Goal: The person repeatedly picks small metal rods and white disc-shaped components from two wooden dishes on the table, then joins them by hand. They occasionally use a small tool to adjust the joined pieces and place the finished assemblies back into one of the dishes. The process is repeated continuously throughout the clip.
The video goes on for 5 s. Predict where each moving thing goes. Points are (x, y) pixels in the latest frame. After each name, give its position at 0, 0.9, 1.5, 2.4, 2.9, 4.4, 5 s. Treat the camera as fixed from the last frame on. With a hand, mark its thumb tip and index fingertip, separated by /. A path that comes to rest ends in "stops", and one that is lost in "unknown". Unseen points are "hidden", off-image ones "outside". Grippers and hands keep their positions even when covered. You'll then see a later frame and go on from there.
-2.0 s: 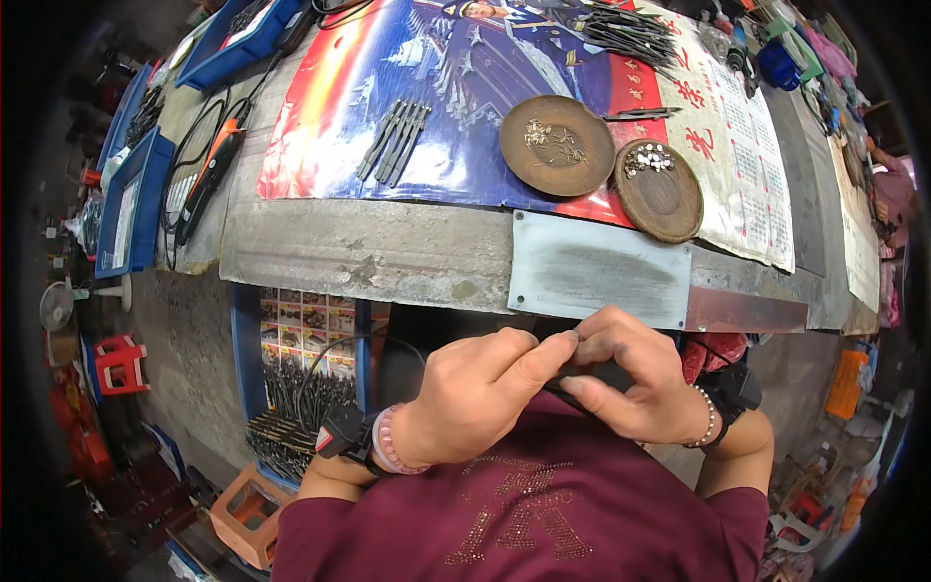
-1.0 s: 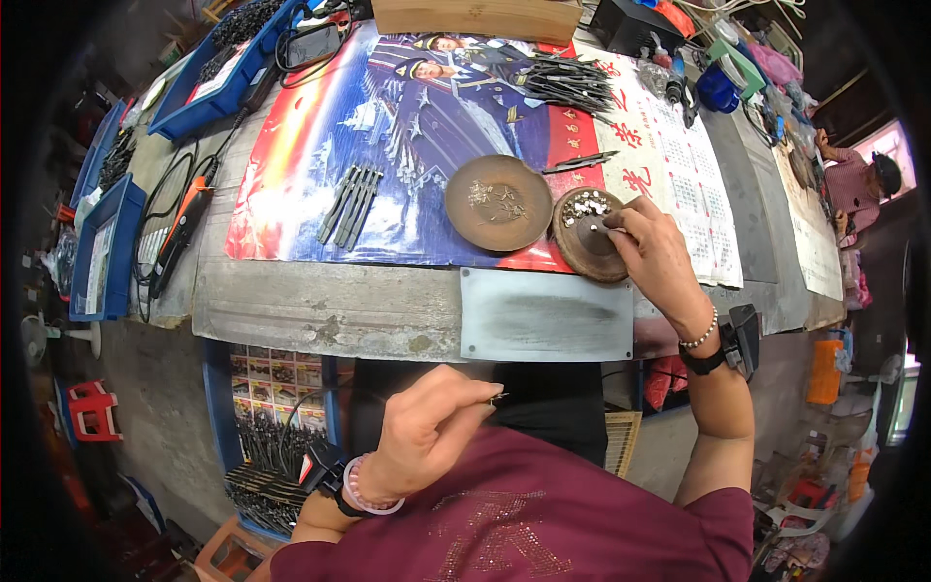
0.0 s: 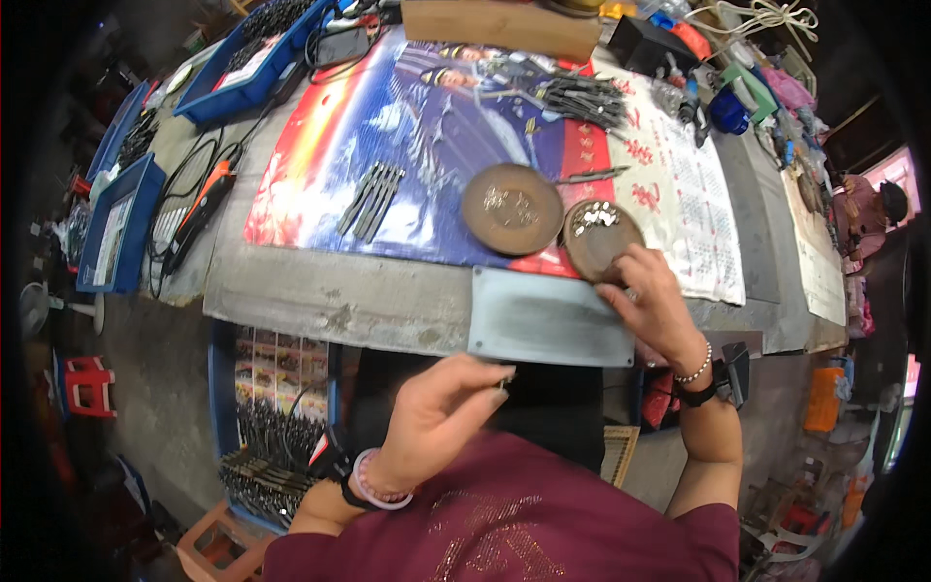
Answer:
dark metal rod with pointed tip: (499, 383) (534, 391) (536, 407) (539, 409) (543, 407) (562, 396) (524, 392)
small white disc: hidden hidden (540, 406) (544, 409) (548, 404) (568, 398) (527, 390)
left hand: (493, 397)/(507, 374) (521, 411)/(538, 379) (522, 431)/(534, 408) (527, 433)/(541, 405) (526, 425)/(547, 396) (542, 420)/(563, 388) (512, 409)/(516, 384)
right hand: (606, 291)/(618, 281) (525, 403)/(545, 393) (531, 415)/(545, 405) (527, 417)/(547, 405) (534, 417)/(547, 400) (611, 314)/(637, 298) (523, 401)/(573, 334)

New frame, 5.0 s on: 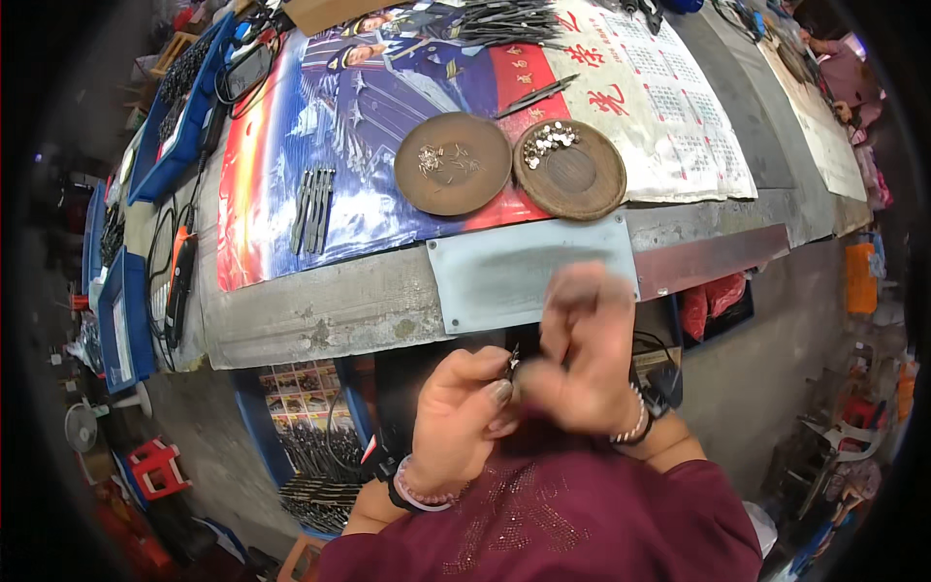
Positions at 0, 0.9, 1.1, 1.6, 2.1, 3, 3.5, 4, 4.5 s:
dark metal rod with pointed tip: (511, 367) (526, 282) (558, 265) (499, 275) (553, 267) (519, 355) (511, 366) (511, 374) (500, 358)
left hand: (505, 387)/(498, 362) (512, 294)/(537, 268) (533, 274)/(565, 256) (477, 288)/(520, 261) (509, 281)/(555, 260) (526, 371)/(523, 331) (517, 381)/(520, 347) (523, 385)/(527, 350) (508, 376)/(507, 332)
right hand: (504, 383)/(546, 291) (658, 261)/(662, 266) (659, 268)/(664, 269) (652, 272)/(660, 272) (654, 271)/(661, 269) (513, 335)/(534, 331) (529, 342)/(533, 343) (529, 355)/(542, 349) (514, 365)/(527, 347)

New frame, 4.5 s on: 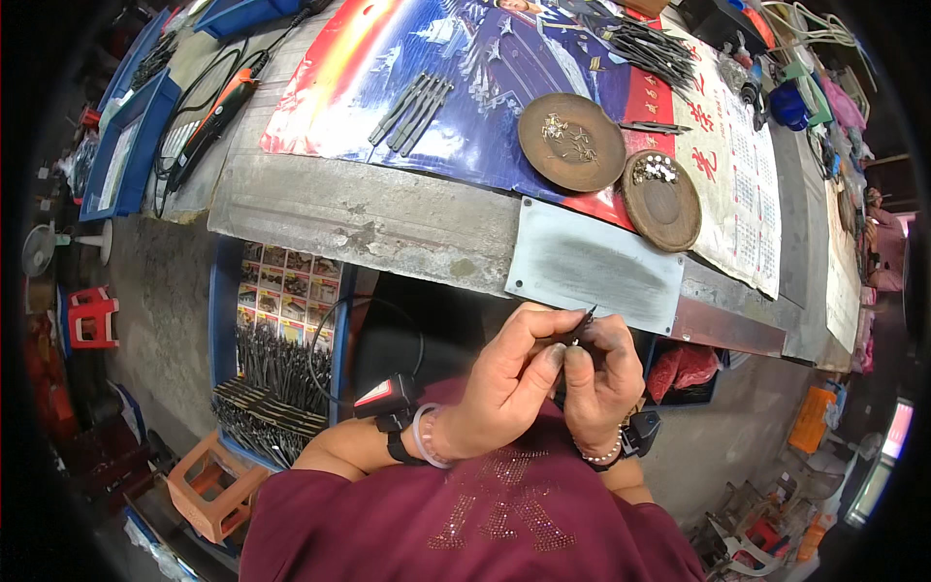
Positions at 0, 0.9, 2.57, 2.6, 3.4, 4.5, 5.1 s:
dark metal rod with pointed tip: (576, 332) (568, 347) hidden hidden (427, 118) stops
dark metal rod with pointed tip: (652, 129) (652, 129) (682, 129) (681, 126) (521, 246) (512, 317) (528, 305)
left hand: (558, 354)/(575, 313) (556, 365)/(584, 326) (652, 131)/(637, 117) (654, 129)/(638, 115) (506, 277)/(519, 242) (503, 341)/(520, 313) (513, 331)/(525, 301)
right hand: (564, 346)/(578, 334) (569, 340)/(582, 326) (699, 136)/(702, 139) (695, 131)/(698, 135) (591, 159)/(590, 145) (595, 127)/(599, 122) (595, 131)/(592, 128)

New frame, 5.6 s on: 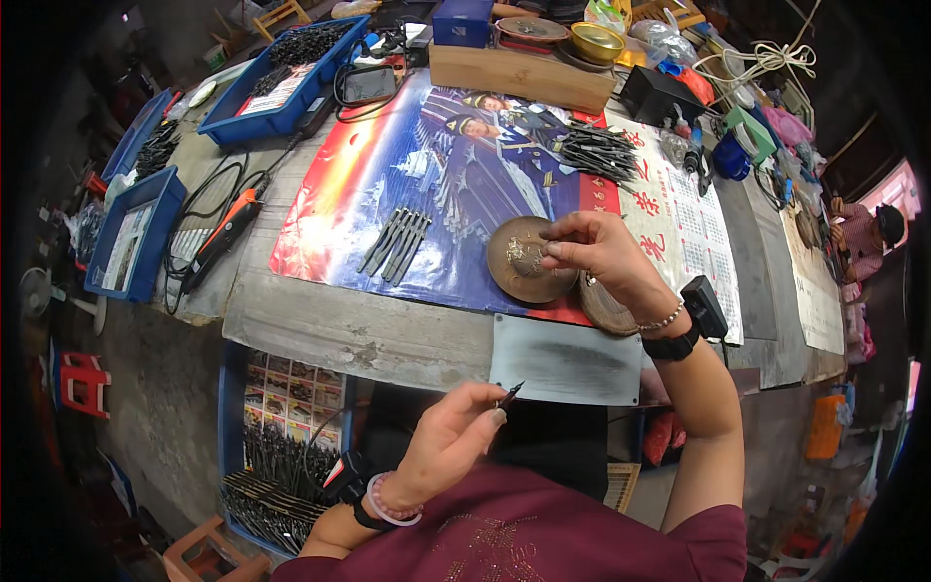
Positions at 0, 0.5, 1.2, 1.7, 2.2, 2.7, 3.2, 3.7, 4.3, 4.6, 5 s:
dark metal rod with pointed tip: (505, 399) (512, 411) (518, 421) (509, 413) (511, 410) (525, 421) (546, 420) (520, 415) stops
left hand: (499, 417)/(505, 397) (501, 420)/(504, 410) (502, 432)/(510, 418) (499, 438)/(509, 418) (501, 433)/(507, 419) (513, 438)/(524, 428) (516, 430)/(545, 409) (504, 421)/(522, 404) stops
right hand: (552, 244)/(546, 238) (535, 315)/(536, 322) (519, 399)/(524, 413) (520, 411)/(531, 412) (523, 427)/(529, 421) (539, 431)/(543, 425) (556, 440)/(559, 417) (618, 289)/(621, 280) (622, 294)/(621, 288) (630, 275)/(623, 265) (630, 286)/(626, 271)

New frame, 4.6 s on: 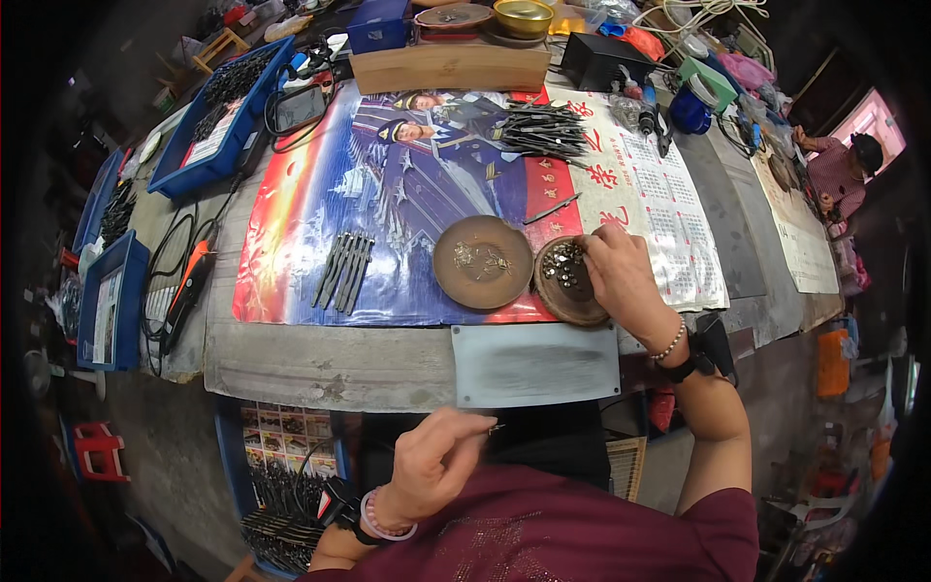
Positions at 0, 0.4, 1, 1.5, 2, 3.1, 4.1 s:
dark metal rod with pointed tip: (490, 429) (491, 432) (496, 437) (493, 433) (513, 411) (523, 424) (529, 424)
left hand: (475, 436)/(488, 418) (477, 439)/(489, 421) (482, 443)/(493, 427) (478, 443)/(489, 426) (500, 429)/(513, 406) (521, 448)/(519, 426) (520, 455)/(528, 425)
right hand: (593, 257)/(584, 247) (594, 269)/(588, 254) (600, 292)/(601, 285) (603, 292)/(608, 285) (517, 427)/(527, 416) (522, 432)/(527, 422) (516, 423)/(526, 414)

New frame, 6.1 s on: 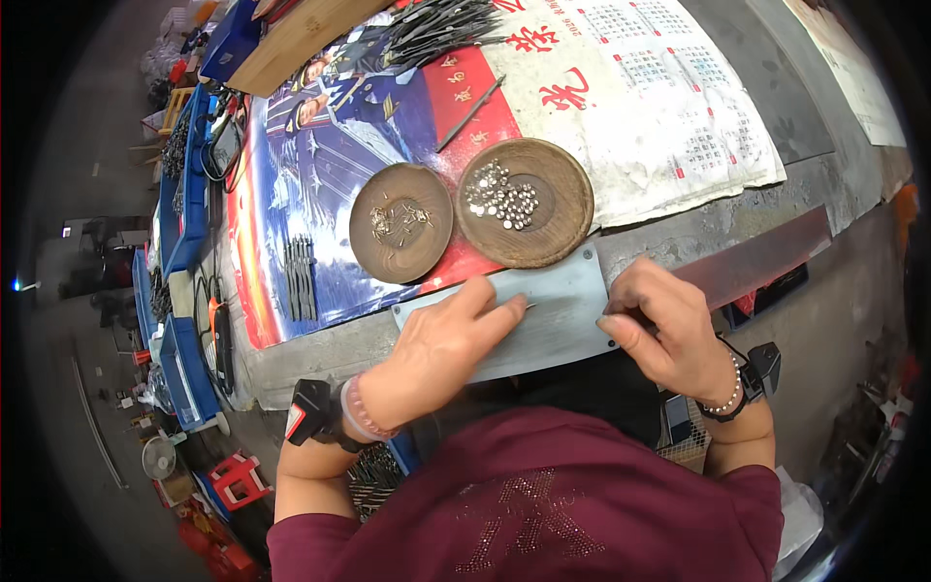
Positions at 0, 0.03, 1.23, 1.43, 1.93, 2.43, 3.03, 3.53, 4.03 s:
dark metal rod with pointed tip: (522, 307) (517, 308) (467, 388) (471, 393) (474, 413) (478, 414) (476, 396) (486, 415) (354, 338)
left hand: (481, 334)/(515, 307) (473, 338)/(507, 310) (460, 411)/(466, 367) (467, 420)/(461, 382) (476, 431)/(465, 403) (473, 436)/(463, 407) (467, 427)/(462, 384) (484, 435)/(474, 394) (361, 365)/(353, 335)
right hand: (604, 324)/(623, 311) (603, 327)/(621, 313) (475, 395)/(480, 389) (468, 395)/(476, 390) (458, 408)/(480, 396) (478, 410)/(481, 409) (482, 410)/(492, 398) (490, 404)/(493, 390) (418, 387)/(422, 365)

